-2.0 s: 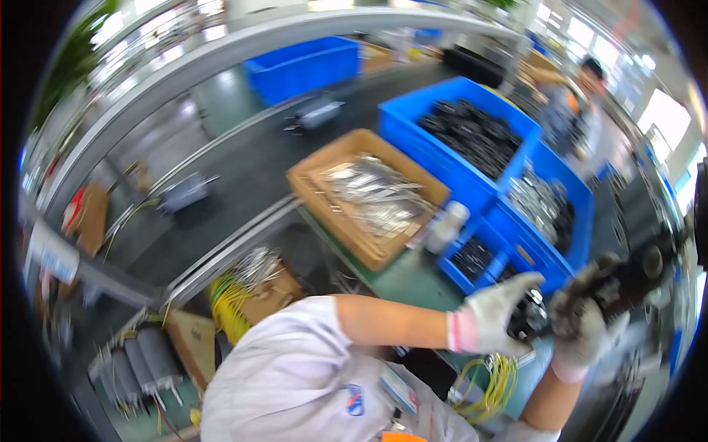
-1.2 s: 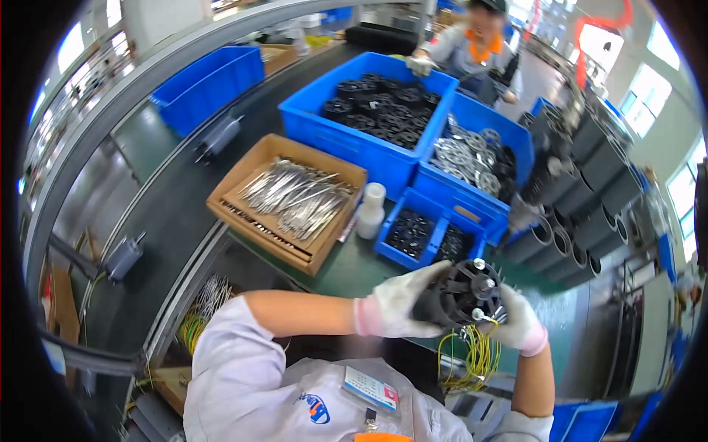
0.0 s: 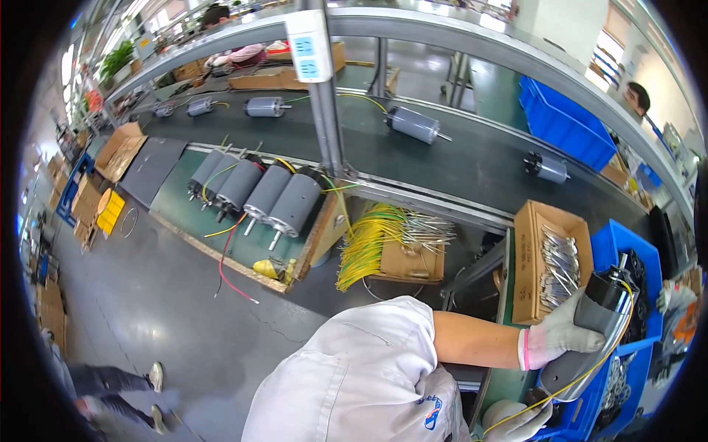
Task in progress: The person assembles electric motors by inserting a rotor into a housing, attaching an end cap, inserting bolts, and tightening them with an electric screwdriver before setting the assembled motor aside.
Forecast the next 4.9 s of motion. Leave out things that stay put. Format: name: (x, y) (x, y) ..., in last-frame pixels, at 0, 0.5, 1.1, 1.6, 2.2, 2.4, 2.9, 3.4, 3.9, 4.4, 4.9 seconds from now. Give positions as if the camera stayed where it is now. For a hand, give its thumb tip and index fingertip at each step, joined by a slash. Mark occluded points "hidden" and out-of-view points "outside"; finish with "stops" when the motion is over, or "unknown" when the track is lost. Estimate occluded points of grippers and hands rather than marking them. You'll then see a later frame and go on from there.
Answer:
assembled gray motor with yellow wire: (582, 340) (519, 286) (243, 167) (257, 179) (253, 182) (251, 185) (255, 184) (257, 180) (257, 180) (257, 180) hidden
dark motor with red and black wires: (239, 185) (239, 185) hidden hidden hidden hidden (239, 164) (232, 172) (229, 170) (220, 171) hidden
small gray motor with yellow wire: (220, 177) (220, 177) (220, 177) (220, 177) (220, 177) (220, 177) (220, 177) (207, 163) (204, 164) (199, 166) hidden
small gray motor with green wire: (206, 170) (206, 170) (206, 170) (206, 170) (206, 170) (206, 170) (206, 170) (187, 152) (182, 153) (182, 153) hidden
left hand: (596, 348)/(608, 290) (514, 280)/(550, 227) (260, 161)/(237, 135) (270, 179)/(250, 147) (269, 177)/(249, 149) (265, 178)/(253, 152) (258, 169)/(250, 154) (232, 170)/(222, 156) (235, 179)/(214, 169) (272, 169)/(253, 156) (331, 165)/(339, 141)
right hand: (514, 410)/(529, 409) (514, 370)/(502, 361) (508, 341)/(501, 344) (508, 342)/(500, 345) (508, 349)/(501, 352) (510, 351)/(502, 354) (516, 354)/(508, 357) (515, 346)/(507, 351) (518, 352)/(510, 355) (516, 360)/(508, 363) (494, 379)/(491, 372)

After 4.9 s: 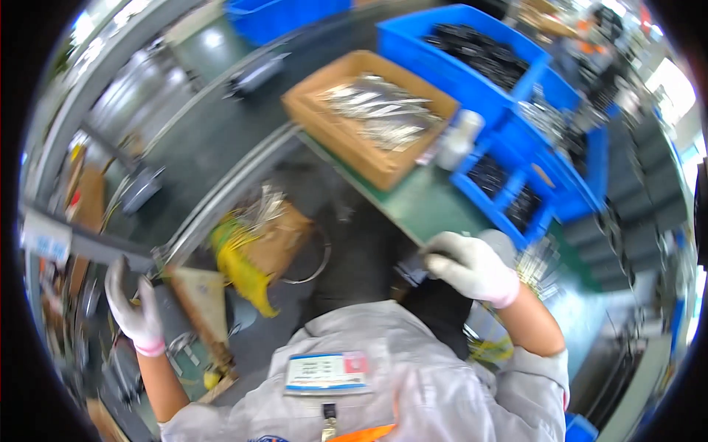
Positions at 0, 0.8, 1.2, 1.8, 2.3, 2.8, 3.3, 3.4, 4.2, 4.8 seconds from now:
left hand: (135, 279)/(117, 260) (471, 203)/(481, 194) (482, 195)/(495, 188) (501, 182)/(499, 177) (506, 183)/(502, 178) (480, 245)/(491, 238) (487, 253)/(509, 253) (489, 262)/(515, 250) (478, 283)/(495, 224) (487, 292)/(517, 235)
right hand: (431, 263)/(425, 257) (559, 155)/(554, 150) (560, 182)/(557, 182) (515, 264)/(514, 262) (515, 262)/(524, 254) (540, 226)/(545, 235) (542, 238)/(555, 241) (546, 263)/(558, 262) (522, 439)/outside outside

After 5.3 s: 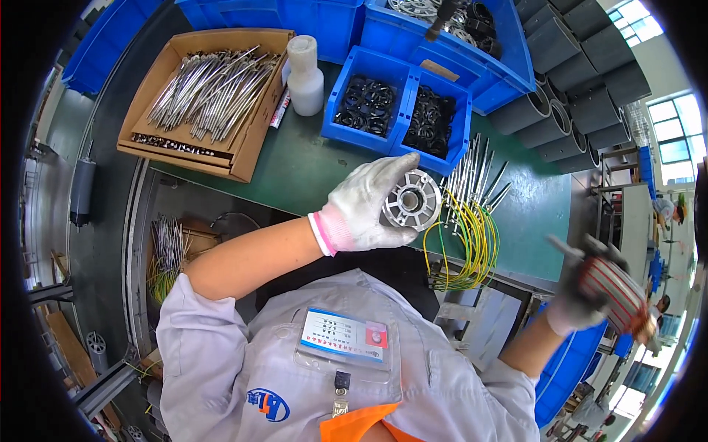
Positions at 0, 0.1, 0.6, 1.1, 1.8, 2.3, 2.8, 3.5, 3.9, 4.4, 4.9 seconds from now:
silver metal end cap: (412, 200) (413, 199) (402, 203) (394, 201) (420, 208) (444, 215) (424, 211) (432, 210) (461, 243) hidden hidden
copper-wound rotor: (612, 293) (574, 254) (464, 186) (444, 187) hidden hidden hidden hidden hidden hidden hidden
white plastic guide sleeve: (305, 76) (305, 76) (305, 76) (305, 76) (380, 112) (445, 151) (393, 184) (463, 144) (534, 161) hidden hidden
gray cylindrical motor housing: hidden hidden hidden hidden hidden (624, 137) (625, 87) (652, 230) (600, 360) hidden (641, 169)
left hand: (405, 233)/(412, 155) (408, 233)/(408, 154) (418, 232)/(407, 152) (407, 233)/(398, 147) (497, 204)/(559, 69) (440, 225)/(441, 144) (403, 244)/(423, 181) (430, 229)/(430, 128) (504, 372)/(584, 283) unknown
right hand: (607, 309)/(621, 256) (556, 276)/(584, 210) (407, 211)/(441, 155) (407, 205)/(455, 149) (383, 202)/(455, 130) (567, 141)/(576, 133) (615, 71)/(643, 97) (653, 283)/(661, 188) (627, 344)/(647, 269) unknown

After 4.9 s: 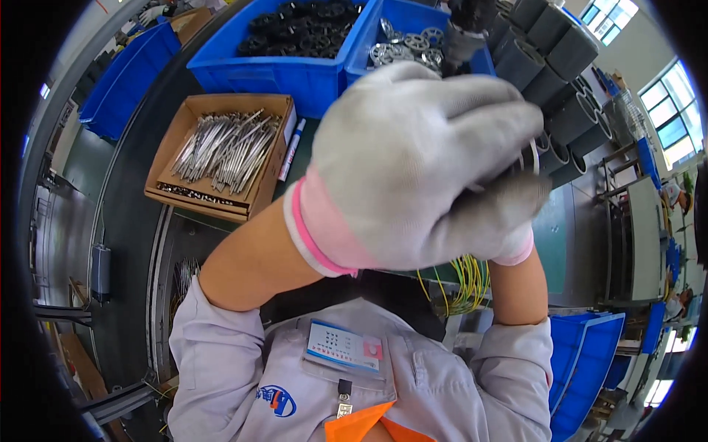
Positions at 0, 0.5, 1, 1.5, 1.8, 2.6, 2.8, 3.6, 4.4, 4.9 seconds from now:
copper-wound rotor: hidden hidden (424, 212) (425, 206) (416, 202) (419, 202) (410, 220) (407, 235) (414, 221) (421, 211)
white plastic guide sleeve: hidden hidden (310, 103) (310, 124) stops
gray cylindrical motor housing: (514, 171) (442, 209) (415, 223) (414, 220) (409, 221) (408, 224) (400, 236) (399, 242) (408, 235) (409, 221)
left hand: (515, 200)/(522, 121) (524, 228)/(565, 184) (327, 110)/(307, 78) (422, 136)/(430, 104) (452, 100)/(454, 83) (348, 260)/(355, 182) (377, 262)/(386, 205) (380, 256)/(378, 212) (381, 263)/(378, 217) (324, 128)/(314, 77)
right hand: (434, 229)/(479, 103) (428, 297)/(441, 193) (402, 268)/(431, 185) (395, 283)/(428, 189) (390, 281)/(404, 194) (390, 283)/(409, 193) (393, 273)/(402, 197) (390, 270)/(418, 198) (401, 277)/(427, 186) (418, 192)/(421, 181)

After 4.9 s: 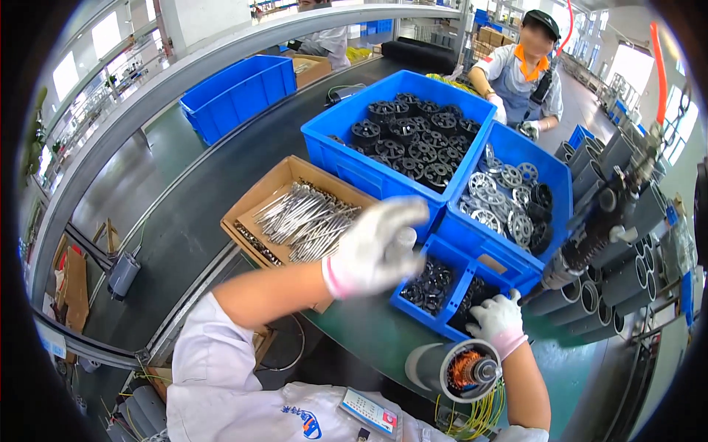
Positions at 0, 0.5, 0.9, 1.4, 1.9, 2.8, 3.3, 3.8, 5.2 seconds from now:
black spoked end cap: hidden hidden hidden hidden hidden (392, 249) (410, 333) (400, 345) (484, 369)
left hand: (415, 261)/(423, 211) (413, 198)/(421, 192) (426, 173)/(436, 158) (454, 206)/(468, 198) (421, 183)/(437, 179) (381, 264)/(374, 219) (392, 353)/(398, 301) (374, 367)/(387, 304) (442, 413)/(491, 347)
right hand: (469, 327)/(476, 317) (466, 322)/(469, 318) (459, 324)/(462, 317) (448, 323)/(453, 316) (447, 319)/(452, 314) (503, 367)/(515, 354) (490, 390)/(496, 376) (475, 386)/(497, 357) (448, 410)/(508, 335)

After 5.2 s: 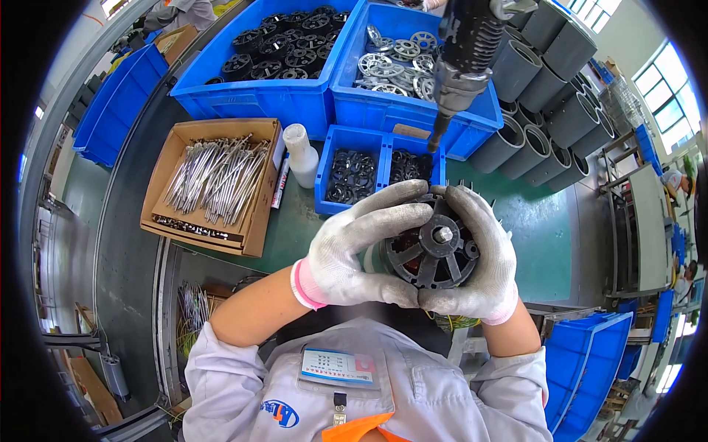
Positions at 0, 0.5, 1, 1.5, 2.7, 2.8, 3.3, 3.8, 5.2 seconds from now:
copper-wound rotor: (441, 235) (426, 235) (447, 236) (447, 236) (447, 236) (447, 236) (447, 236) (441, 236) hidden
gray cylindrical motor housing: (412, 254) (406, 259) (400, 263) (393, 269) (393, 269) (393, 269) (393, 269) hidden (416, 261)
black spoked end cap: (435, 242) (420, 239) (429, 240) (435, 241) (435, 241) (435, 241) (435, 241) (428, 242) (409, 318)
long steel bolt with washer: hidden hidden hidden hidden (288, 151) (303, 145) (471, 147) (435, 198) hidden
long bolt with yellow-green wire: hidden hidden hidden hidden (556, 291) (556, 294) (563, 238) (433, 286) (414, 313)
left hand: (411, 310)/(428, 212) (383, 281)/(406, 214) (391, 289)/(405, 203) (241, 172)/(240, 164) (339, 196)/(341, 164) (350, 193)/(352, 163) (442, 195)/(442, 168) (416, 308)/(419, 183) (404, 357)/(398, 285)
right hand: (417, 304)/(447, 194) (446, 246)/(432, 200) (475, 220)/(477, 217) (482, 216)/(481, 206) (559, 293)/(529, 279) (553, 296)/(526, 281) (476, 274)/(477, 257) (456, 289)/(456, 274) (421, 343)/(421, 327)

